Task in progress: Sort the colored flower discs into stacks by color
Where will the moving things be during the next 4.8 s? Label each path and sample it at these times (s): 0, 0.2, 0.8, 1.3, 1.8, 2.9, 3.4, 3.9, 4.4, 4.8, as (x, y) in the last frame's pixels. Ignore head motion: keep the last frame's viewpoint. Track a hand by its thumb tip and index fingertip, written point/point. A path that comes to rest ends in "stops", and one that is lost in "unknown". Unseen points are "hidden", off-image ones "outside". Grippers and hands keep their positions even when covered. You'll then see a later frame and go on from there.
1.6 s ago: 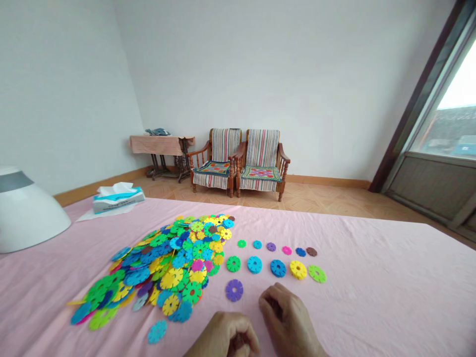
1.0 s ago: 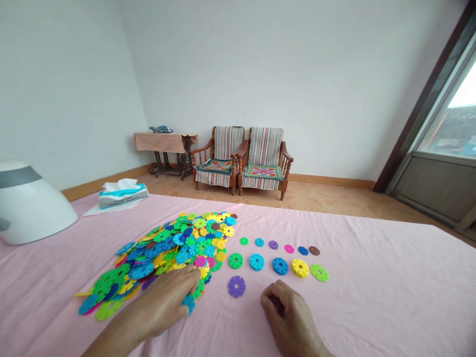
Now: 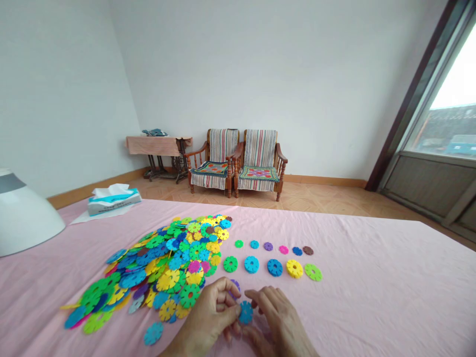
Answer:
small light blue flower disc: (245, 313) (247, 314) (255, 244) stops
small brown flower disc: (210, 230) (210, 230) (210, 230) (210, 230) (210, 230) (210, 230) (210, 230) (207, 227) (249, 273) (258, 280)
left hand: (248, 304)/(238, 299) (250, 307)/(240, 301) (214, 270)/(209, 271) (214, 272)/(210, 273) (215, 272)/(212, 273) (204, 239)/(207, 240) (215, 228)/(213, 221) (214, 226)/(212, 220) (246, 268)/(247, 264) (250, 273)/(247, 268)
right hand: (245, 325)/(244, 299) (245, 327)/(241, 306) (257, 246)/(257, 240) (255, 246)/(255, 242) (257, 241)/(257, 237) (248, 302)/(253, 316) (249, 305)/(251, 316) (250, 306)/(250, 315) (256, 289)/(258, 269) (255, 287)/(255, 277)

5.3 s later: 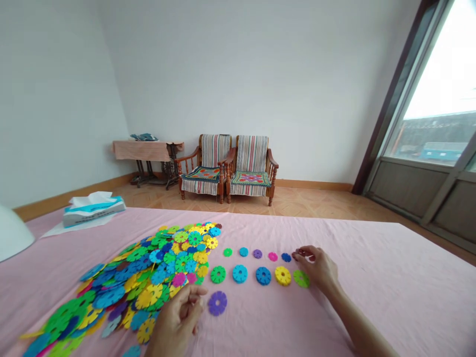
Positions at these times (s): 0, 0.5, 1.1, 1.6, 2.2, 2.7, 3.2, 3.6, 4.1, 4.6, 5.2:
large lime green flower disc: (180, 236) (180, 236) (180, 236) (180, 236) (180, 236) (180, 236) (180, 236) (180, 236) (179, 236) (178, 235) (233, 308)
left hand: (208, 300)/(205, 297) (210, 298)/(204, 299) (210, 299)/(205, 298) (208, 300)/(203, 301) (211, 298)/(208, 299) (210, 300)/(207, 300) (210, 296)/(207, 300) (190, 248)/(192, 248) (186, 230)/(184, 224) (186, 233)/(184, 233) (237, 303)/(231, 290)
right hand: (298, 253)/(299, 254) (297, 257)/(296, 254) (297, 256)/(292, 253) (299, 259)/(295, 252) (300, 261)/(299, 248) (300, 260)/(298, 250) (272, 260)/(276, 276) (239, 327)/(245, 337) (238, 325)/(243, 335) (239, 325)/(245, 333) (237, 323)/(238, 286)

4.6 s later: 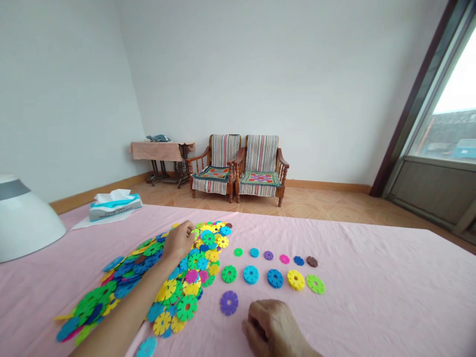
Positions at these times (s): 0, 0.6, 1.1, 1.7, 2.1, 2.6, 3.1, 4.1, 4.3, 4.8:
large lime green flower disc: (190, 232) (245, 308) (247, 319) (249, 331) (285, 281) (316, 278) (315, 279) (316, 281) stops
left hand: (198, 230)/(196, 231) (249, 303)/(242, 289) (254, 311)/(245, 302) (253, 314)/(246, 303) (242, 302)/(238, 298) (232, 293)/(226, 287) (233, 292)/(228, 286) (232, 293)/(228, 289) (233, 293)/(231, 289) (215, 280)/(220, 261)
right hand: (250, 325)/(256, 334) (248, 323)/(249, 286) (252, 319)/(245, 312) (241, 350)/(242, 315) (283, 292)/(284, 271) (316, 284)/(312, 272) (315, 287)/(312, 273) (315, 286)/(308, 269) (315, 283)/(309, 267) (267, 339)/(254, 320)

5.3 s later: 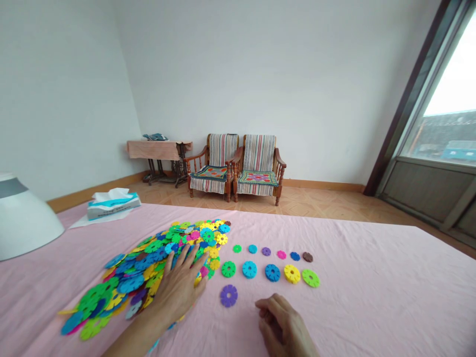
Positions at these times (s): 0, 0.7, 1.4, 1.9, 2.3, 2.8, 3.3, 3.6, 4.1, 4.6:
small yellow flower disc: (214, 264) (214, 264) (209, 278) (220, 275) (248, 316) (253, 324) (247, 242) (242, 237) stops
left hand: (202, 276)/(209, 256) (203, 273)/(219, 259) (205, 280)/(208, 293) (217, 271)/(219, 274) (251, 305)/(246, 296) (252, 314)/(247, 305) (247, 308)/(244, 313) (248, 311)/(244, 314) (248, 314)/(245, 317) (209, 263)/(219, 259)
right hand: (266, 326)/(255, 313) (265, 325)/(255, 314) (265, 325)/(255, 314) (263, 321)/(255, 311) (251, 332)/(249, 307) (250, 336)/(251, 317) (246, 245)/(248, 241) (241, 239)/(243, 235) (242, 238)/(242, 236) (251, 298)/(257, 317)

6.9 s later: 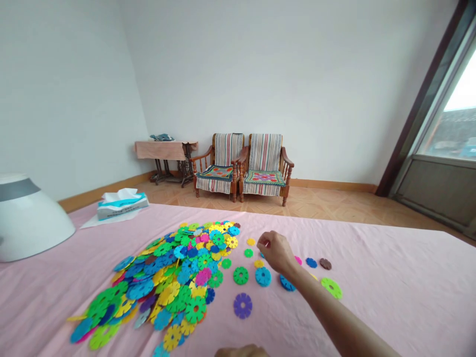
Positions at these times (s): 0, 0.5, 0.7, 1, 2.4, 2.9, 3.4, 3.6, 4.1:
small yellow flower disc: (259, 264) (256, 263) (256, 262) (258, 252) (251, 241) stops
right hand: (262, 244)/(259, 247) (256, 261)/(259, 256) (259, 263)/(259, 258) (256, 251)/(259, 249) (258, 295)/(257, 306) (270, 332)/(265, 336) stops

